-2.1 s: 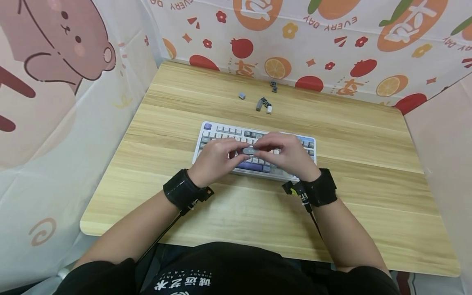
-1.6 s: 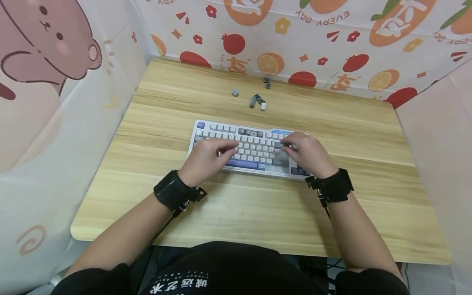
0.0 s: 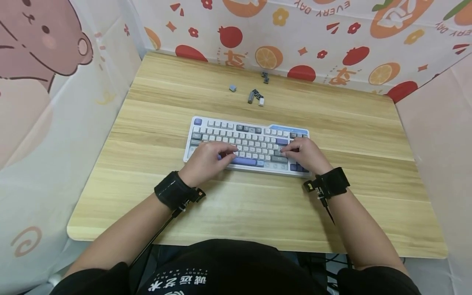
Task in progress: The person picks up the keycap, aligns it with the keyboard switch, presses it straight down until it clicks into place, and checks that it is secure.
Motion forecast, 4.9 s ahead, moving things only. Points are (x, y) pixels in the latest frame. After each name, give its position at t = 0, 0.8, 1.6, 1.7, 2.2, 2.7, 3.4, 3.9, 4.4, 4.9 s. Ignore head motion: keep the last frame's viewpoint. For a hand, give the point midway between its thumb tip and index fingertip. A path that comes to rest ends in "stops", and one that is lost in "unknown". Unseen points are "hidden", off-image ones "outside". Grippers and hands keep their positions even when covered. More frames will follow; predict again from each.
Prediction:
white keycap: (261, 102) (261, 102) (266, 109) (269, 108) (277, 116) (281, 132) (284, 147) stops
left hand: (225, 155) (210, 158) stops
right hand: (270, 155) (258, 115) (254, 110) (254, 112) (263, 117) (267, 133) (271, 149) stops

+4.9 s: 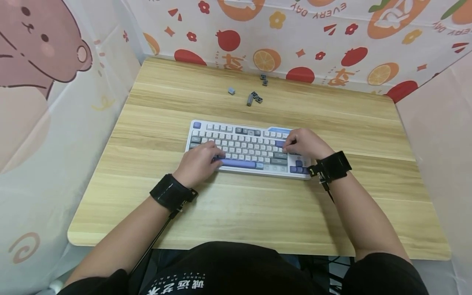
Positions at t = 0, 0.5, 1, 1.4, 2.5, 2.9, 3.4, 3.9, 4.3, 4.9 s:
wide gray Caps Lock keycap: (250, 100) (250, 100) (250, 100) (250, 108) (242, 137) (227, 152) (204, 147) (196, 147) stops
left hand: (211, 160) (211, 160) (208, 162) (208, 163) (213, 170) (214, 155) (193, 148) (184, 152) (184, 154) (182, 157)
right hand: (271, 150) (270, 143) (238, 101) (240, 110) (231, 143) (219, 154) (213, 156) (223, 161) (225, 165) (224, 170)

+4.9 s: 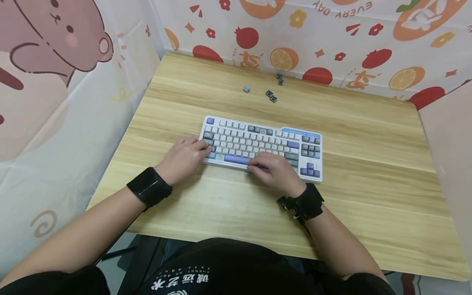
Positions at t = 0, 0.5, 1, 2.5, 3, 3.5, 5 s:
small gray keycap: (273, 98) (273, 98) (273, 98) (268, 129) (258, 147) (284, 157) (288, 167)
left hand: (195, 152) (196, 151) (195, 154) (209, 141) (244, 144) (252, 154) (248, 162)
right hand: (235, 168) (242, 161) (263, 109) (252, 130) (244, 146) (270, 158) (277, 170)

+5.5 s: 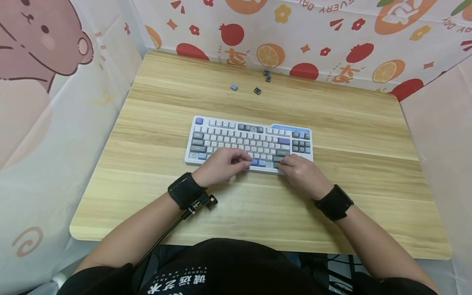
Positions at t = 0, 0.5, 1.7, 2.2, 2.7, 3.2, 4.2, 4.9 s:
light blue keycap: (235, 87) (235, 87) (235, 87) (229, 90) (236, 99) (237, 120) (251, 145) hidden
left hand: (239, 164) (230, 156) (218, 159) (216, 161) (214, 159) (214, 157) (237, 144) (237, 156)
right hand: (267, 169) (266, 169) (231, 96) (219, 90) (220, 103) (220, 124) (238, 145) (230, 151)

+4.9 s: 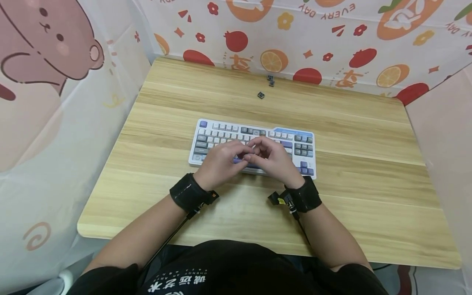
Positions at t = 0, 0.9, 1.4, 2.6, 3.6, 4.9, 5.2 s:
light blue keycap: hidden (196, 143) (195, 155) (196, 157) stops
small gray keycap: (261, 95) (261, 95) (261, 95) (261, 95) (261, 95) (261, 95) (251, 104)
left hand: (239, 157) (186, 145) (184, 157) (184, 164) (191, 162) stops
right hand: (233, 153) (237, 155) (238, 159) (237, 162) (256, 102) (250, 115) (247, 108)

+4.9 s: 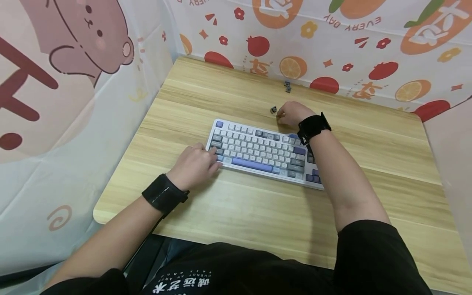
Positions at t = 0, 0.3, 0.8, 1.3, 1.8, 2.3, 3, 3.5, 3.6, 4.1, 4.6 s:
small gray keycap: (273, 110) (272, 110) (269, 115) (268, 117) (281, 139) (295, 166) (318, 154) (301, 172) (298, 173) (294, 171) (294, 168)
left hand: (206, 163) (208, 161) (206, 157) (206, 161) (225, 150) (251, 145) (261, 150) (255, 156) (254, 156) (252, 157) (244, 147)
right hand: (266, 119) (263, 111) (260, 116) (252, 115) (253, 133) (254, 154) (286, 153) (280, 169) (277, 171) stops

